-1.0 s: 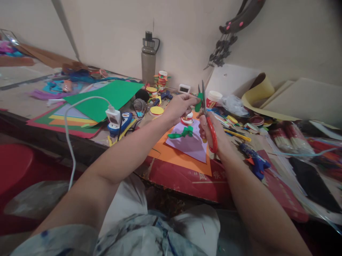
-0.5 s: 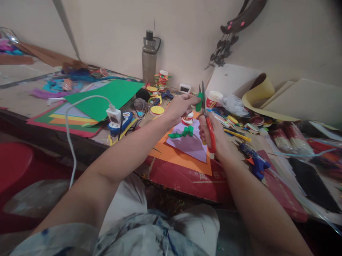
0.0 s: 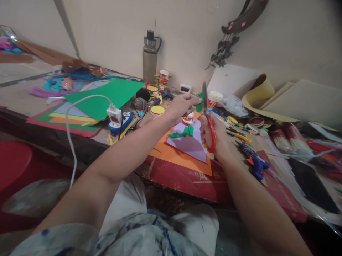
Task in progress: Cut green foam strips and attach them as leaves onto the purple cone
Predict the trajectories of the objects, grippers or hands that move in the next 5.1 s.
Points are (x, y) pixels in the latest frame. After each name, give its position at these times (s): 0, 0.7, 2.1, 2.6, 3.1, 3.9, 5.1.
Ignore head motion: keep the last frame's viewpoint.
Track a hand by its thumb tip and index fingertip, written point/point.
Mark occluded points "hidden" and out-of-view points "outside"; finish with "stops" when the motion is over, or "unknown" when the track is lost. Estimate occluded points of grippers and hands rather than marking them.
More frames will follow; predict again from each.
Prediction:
red-handled scissors: (208, 119) (222, 114) hidden hidden (207, 118) (205, 128) hidden
left hand: (203, 100)/(196, 104) (203, 123)/(206, 123) (199, 100)/(197, 102) (199, 100)/(197, 102) (200, 100)/(198, 104) (204, 103)/(196, 105) (189, 94)/(189, 97)
right hand: (202, 113)/(202, 121) (209, 118)/(216, 109) unknown

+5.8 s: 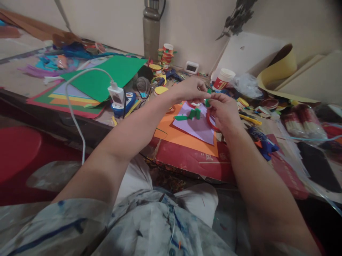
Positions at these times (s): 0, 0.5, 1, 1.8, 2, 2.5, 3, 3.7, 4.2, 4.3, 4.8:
green foam strip: (209, 92) (204, 99) (209, 102) (203, 105) (196, 109) hidden hidden hidden hidden hidden hidden
left hand: (213, 98)/(205, 97) (205, 96)/(205, 95) (213, 93)/(203, 93) (198, 104)/(200, 100) (195, 98)/(193, 94) (204, 87)/(194, 95) (203, 89)/(196, 94) (202, 92)/(197, 96) (196, 98)/(193, 103) (195, 102)/(191, 106) (190, 117)/(191, 114)
right hand: (205, 100)/(207, 98) (203, 99)/(204, 99) (206, 92)/(208, 93) (204, 101)/(209, 102) (198, 106)/(203, 106) (185, 111)/(191, 110) (191, 106)/(196, 107) (186, 116)/(187, 117) (203, 106)/(202, 106) (205, 107)/(204, 106) (197, 116)/(197, 111)

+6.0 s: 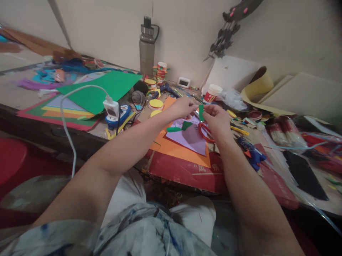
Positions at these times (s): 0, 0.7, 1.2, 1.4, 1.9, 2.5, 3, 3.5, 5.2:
green foam strip: (201, 112) (201, 104) (200, 104) (201, 106) (204, 99) (206, 108) (207, 109) (206, 110) (209, 106)
left hand: (197, 108)/(194, 115) (202, 104)/(200, 107) (200, 104)/(197, 107) (200, 106)/(199, 108) (199, 103)/(199, 104) (203, 110)/(204, 111) (208, 112)/(202, 112) (207, 113)/(202, 113) (211, 109)/(205, 110)
right hand: (202, 114)/(200, 109) (201, 110)/(208, 98) (195, 113)/(206, 91) (194, 114)/(201, 96) (205, 103)/(207, 99) (210, 110)/(209, 111) (206, 103)/(209, 108) (205, 104)/(209, 108) (213, 100)/(212, 102)

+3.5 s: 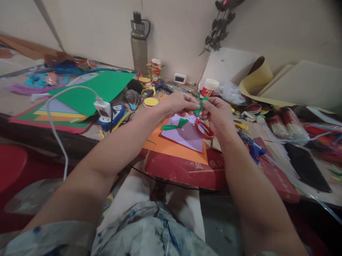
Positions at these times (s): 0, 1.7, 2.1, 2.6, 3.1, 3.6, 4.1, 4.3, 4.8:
green foam strip: (201, 106) (204, 101) (203, 101) (203, 101) (203, 102) (203, 101) (202, 101) stops
left hand: (203, 109)/(197, 109) (206, 105)/(200, 106) (204, 105)/(199, 108) (205, 103)/(201, 106) (208, 103)/(200, 107) (202, 104)/(200, 108) stops
right hand: (199, 100)/(204, 104) (207, 95)/(206, 98) (200, 99)/(206, 101) (201, 99)/(205, 102) (202, 98)/(205, 102) (201, 98)/(206, 103) (201, 99)/(204, 103) (200, 99)/(203, 103) (208, 92)/(203, 102)

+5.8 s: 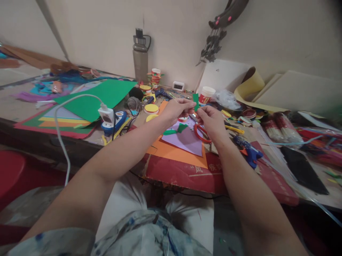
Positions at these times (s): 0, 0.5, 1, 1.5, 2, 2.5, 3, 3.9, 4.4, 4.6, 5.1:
green foam strip: (196, 102) (195, 102) (195, 102) (197, 102) (202, 105) (202, 108) (200, 104) (198, 102) stops
left hand: (195, 104)/(194, 105) (196, 104)/(193, 107) (198, 105)/(192, 108) (200, 104)/(193, 108) (201, 107)/(199, 110) (202, 112)/(202, 110) (199, 112)/(196, 109) (199, 107)/(194, 108) (198, 108)/(194, 108) (198, 108)/(195, 108) (198, 104)/(195, 106)
right hand: (194, 106)/(197, 114) (199, 109)/(198, 113) (201, 112)/(198, 115) (197, 108)/(200, 109) (199, 108)/(202, 109) (202, 104)/(205, 108) (201, 102)/(202, 108) (196, 111)/(198, 115) (196, 112)/(197, 115) (196, 112)/(198, 115) (196, 109)/(199, 113)

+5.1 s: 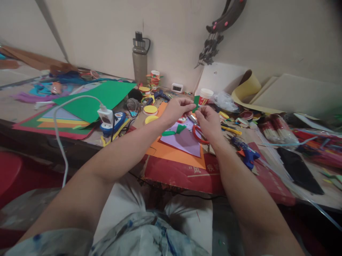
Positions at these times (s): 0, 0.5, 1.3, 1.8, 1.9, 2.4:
red-handled scissors: (196, 127) (197, 125) (203, 111) (199, 114) (196, 114) (199, 113)
green foam strip: (196, 102) (188, 96) (183, 90) (181, 88) (181, 87) (188, 95)
left hand: (196, 105)/(193, 107) (189, 98)/(186, 100) (185, 91)/(182, 94) (184, 89)/(180, 91) (184, 89)/(181, 92) (189, 98)/(183, 100)
right hand: (195, 110)/(197, 114) (197, 129)/(202, 123) (197, 115)/(200, 106) (188, 115)/(191, 114) (186, 115)/(191, 118) (189, 112)/(190, 112)

